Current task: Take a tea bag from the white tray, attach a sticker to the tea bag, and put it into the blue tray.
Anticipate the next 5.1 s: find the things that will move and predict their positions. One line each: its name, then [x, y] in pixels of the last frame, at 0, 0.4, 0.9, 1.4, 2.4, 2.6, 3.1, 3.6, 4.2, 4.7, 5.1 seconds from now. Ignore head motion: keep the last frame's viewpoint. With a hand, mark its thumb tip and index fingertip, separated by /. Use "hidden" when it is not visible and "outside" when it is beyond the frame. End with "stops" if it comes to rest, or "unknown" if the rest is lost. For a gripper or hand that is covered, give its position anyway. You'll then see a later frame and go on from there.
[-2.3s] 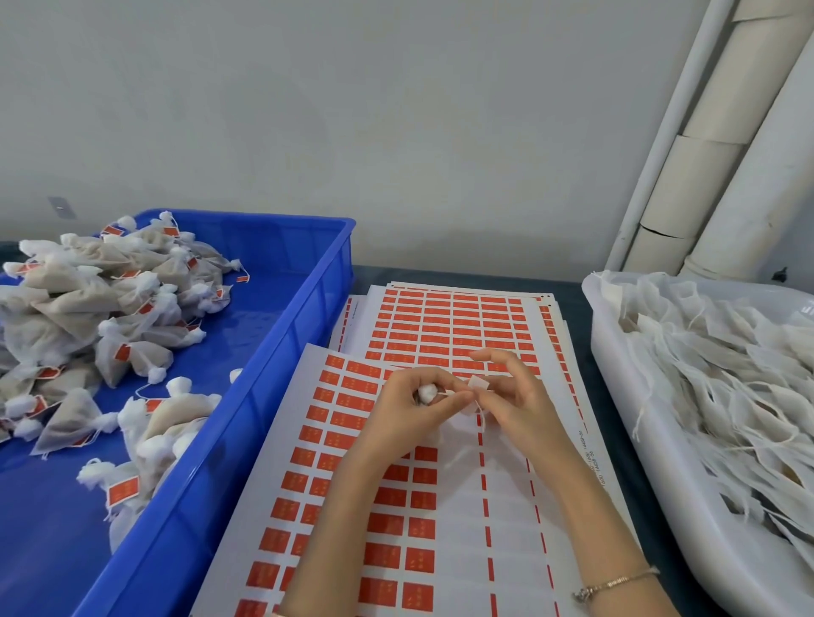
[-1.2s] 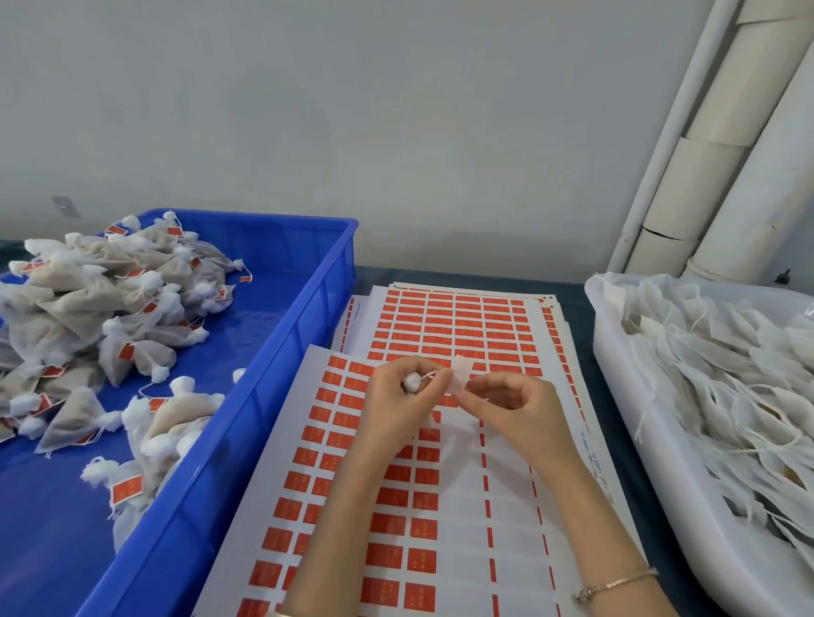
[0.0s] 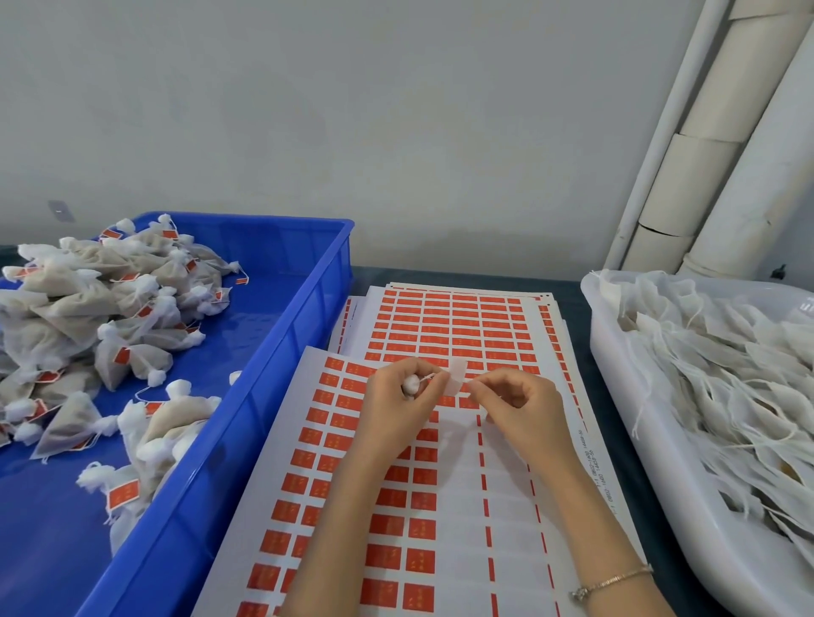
white mesh tea bag: [412, 388] [414, 391] [419, 402] [424, 419] [423, 414] [422, 405] [425, 400] [429, 411] [64, 456] hidden hidden
small red sticker: [455, 375] [462, 376] [462, 384] [457, 376] [457, 379] [461, 377] [469, 389] [378, 417] [111, 501] hidden hidden
left hand: [447, 368]/[449, 369] [454, 373]/[456, 376] [462, 374]/[465, 382] [446, 364]/[453, 386] [452, 371]/[459, 376] [464, 376]/[467, 375] [451, 389]/[451, 362] [427, 389]/[429, 368] [105, 445]/[80, 381] [304, 489]/[319, 458] [748, 515]/[787, 502]
right hand: [468, 381]/[469, 380] [464, 376]/[468, 359] [469, 375]/[471, 367] [465, 381]/[465, 361] [463, 372]/[465, 357] [463, 375]/[467, 371] [468, 379]/[470, 375] [438, 401]/[439, 379] [97, 450]/[83, 432] [286, 501]/[273, 472] [767, 542]/[761, 531]

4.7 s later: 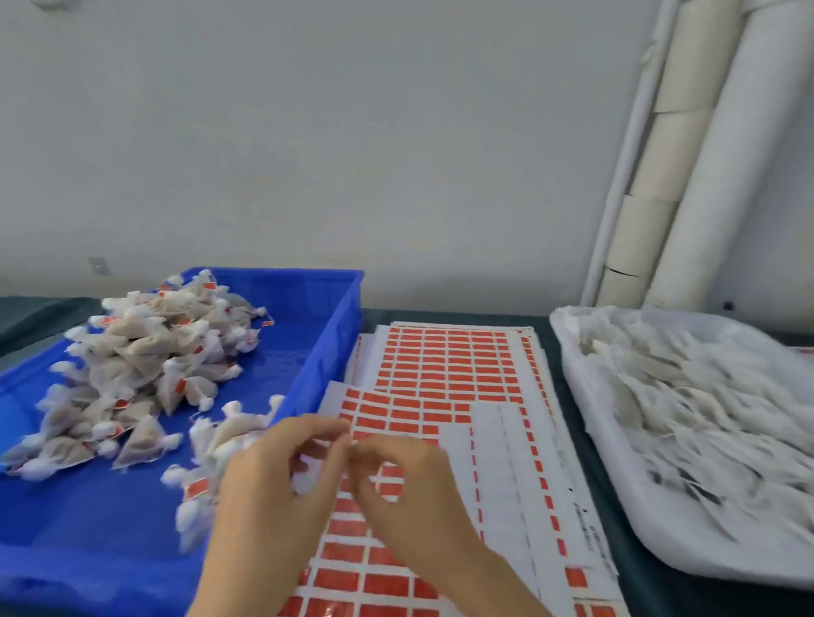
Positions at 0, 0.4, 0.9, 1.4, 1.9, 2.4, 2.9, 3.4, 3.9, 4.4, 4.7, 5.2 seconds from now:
white mesh tea bag: hidden hidden hidden [663, 441] [477, 441] [450, 452] [447, 455] [448, 458] [448, 462] [443, 462] [450, 444] [451, 434]
left hand: [351, 452]/[362, 429] [643, 467]/[665, 455] [639, 442]/[637, 441] [666, 393]/[667, 384] [501, 401]/[491, 406] [448, 416]/[452, 410] [453, 412]/[453, 416] [445, 418]/[451, 426] [447, 416]/[457, 427] [449, 412]/[458, 423] [442, 411]/[453, 411] [449, 414]/[468, 432]
right hand: [337, 465]/[327, 447] [657, 485]/[647, 473] [637, 464]/[657, 492] [669, 401]/[670, 412] [497, 409]/[494, 414] [463, 418]/[463, 407] [457, 421]/[455, 413] [464, 414]/[464, 411] [491, 404]/[491, 404] [498, 393]/[485, 392] [517, 382]/[501, 375] [527, 388]/[515, 383]

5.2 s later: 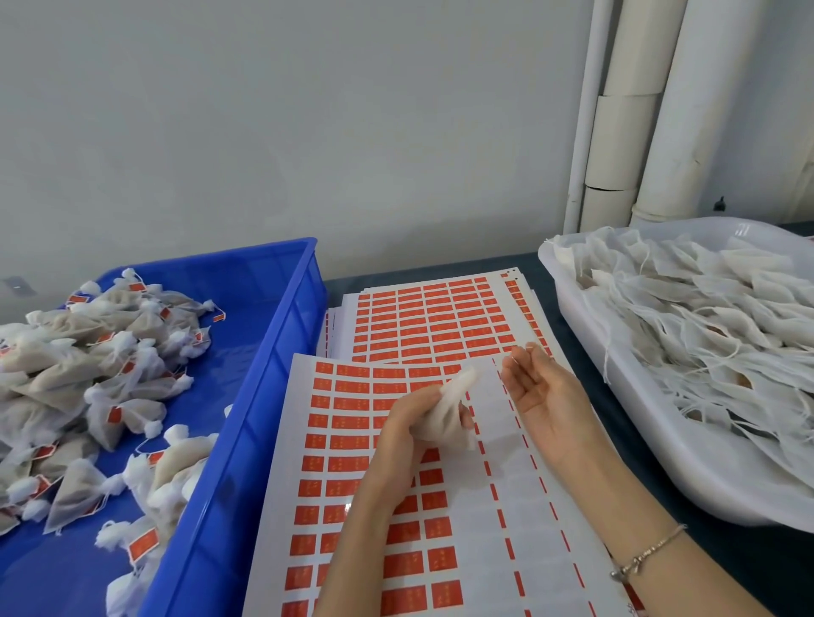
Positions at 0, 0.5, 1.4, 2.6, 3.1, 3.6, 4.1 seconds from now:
white mesh tea bag: [446, 413] [388, 385] hidden [433, 403] stops
left hand: [439, 393]/[466, 408] [373, 366]/[387, 352] [447, 400]/[465, 387] [428, 381]/[441, 387] [432, 378]/[443, 383] [428, 379]/[443, 396] [427, 380]/[443, 383]
right hand: [527, 342]/[512, 339] [450, 403]/[448, 407] [440, 402]/[438, 395] [455, 379]/[462, 369] [452, 383]/[458, 377] [457, 395]/[452, 388] [447, 400]/[444, 399]

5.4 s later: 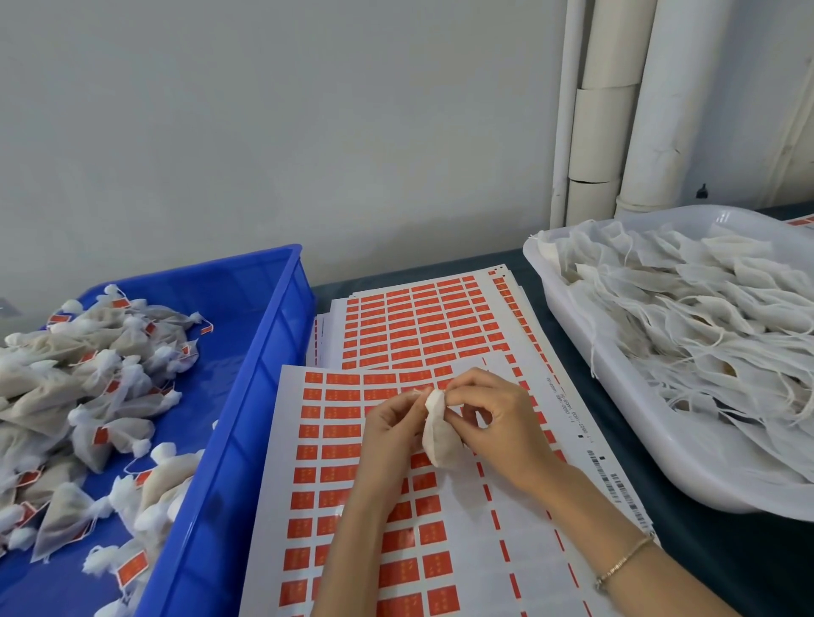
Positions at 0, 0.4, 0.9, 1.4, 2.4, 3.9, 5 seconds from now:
white mesh tea bag: [440, 433] [437, 436] [442, 434] [439, 433] [446, 432] [429, 430] [416, 404]
left hand: [432, 391]/[449, 393] [445, 389]/[453, 373] [440, 390]/[444, 388] [442, 396]/[439, 391] [459, 399]/[448, 396] [416, 386]/[422, 391] [449, 383]/[441, 357]
right hand: [433, 415]/[432, 399] [428, 410]/[432, 391] [444, 400]/[446, 391] [457, 384]/[461, 380] [455, 397]/[455, 391] [448, 395]/[471, 345] [456, 388]/[457, 366]

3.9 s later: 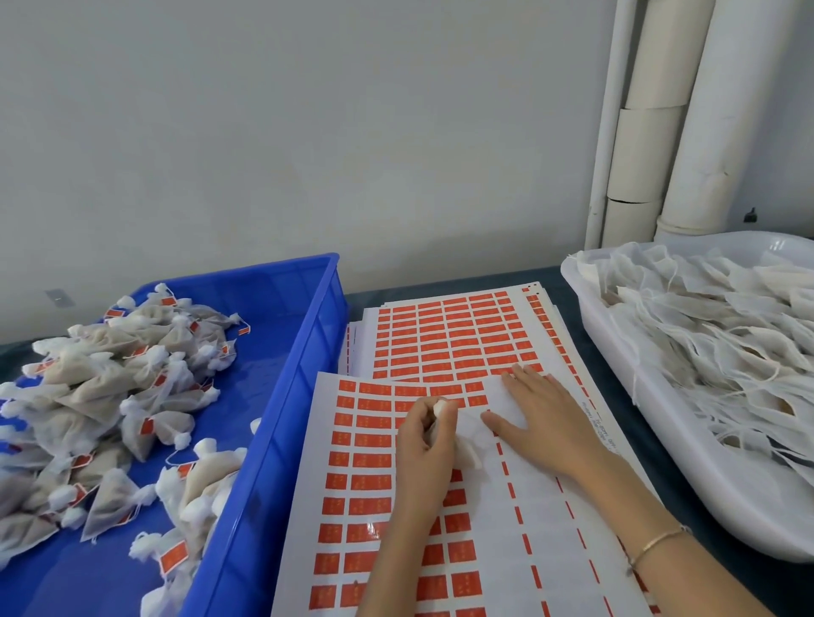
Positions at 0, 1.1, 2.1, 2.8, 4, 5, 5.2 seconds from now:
white mesh tea bag: [460, 445] [447, 418] [460, 429] [425, 408] [464, 417] [473, 423] [488, 423]
small red sticker: hidden [476, 390] [480, 389] [466, 367] [499, 379] [519, 368] [511, 380]
left hand: [449, 400]/[455, 405] [482, 399]/[475, 373] [483, 399]/[482, 387] [438, 369]/[434, 366] [446, 369]/[475, 353] [501, 398]/[498, 394] [522, 408]/[521, 401]
right hand: [479, 411]/[504, 362] [489, 405]/[491, 383] [491, 404]/[484, 396] [495, 399]/[493, 379] [491, 378]/[482, 373] [516, 352]/[518, 353] [504, 374]/[508, 360]

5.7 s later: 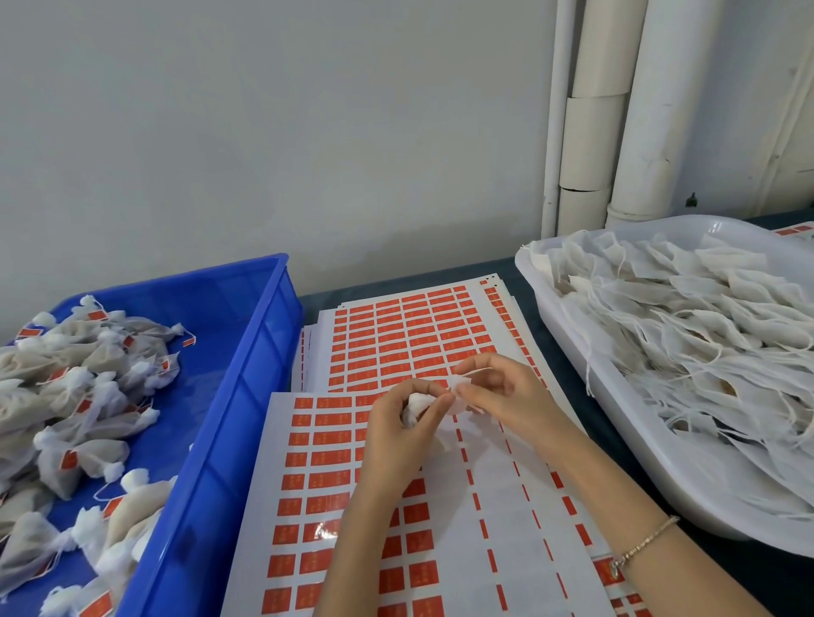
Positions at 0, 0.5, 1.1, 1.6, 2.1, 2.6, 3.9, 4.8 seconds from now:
white mesh tea bag: [424, 421] [418, 418] [407, 415] [412, 415] [418, 427] [417, 438] [425, 434] [386, 456]
small red sticker: [459, 384] [456, 390] [441, 386] [447, 385] [448, 391] [439, 391] [451, 399] hidden
left hand: [454, 393]/[450, 390] [450, 392]/[451, 396] [434, 384]/[432, 388] [441, 389]/[440, 388] [446, 389]/[451, 397] [421, 379]/[425, 403] [451, 394]/[449, 398] [394, 434]/[381, 424]
right hand: [451, 381]/[455, 365] [450, 382]/[452, 366] [441, 398]/[452, 393] [448, 377]/[449, 357] [453, 381]/[456, 368] [445, 397]/[442, 375] [443, 391]/[448, 387] [392, 446]/[378, 424]

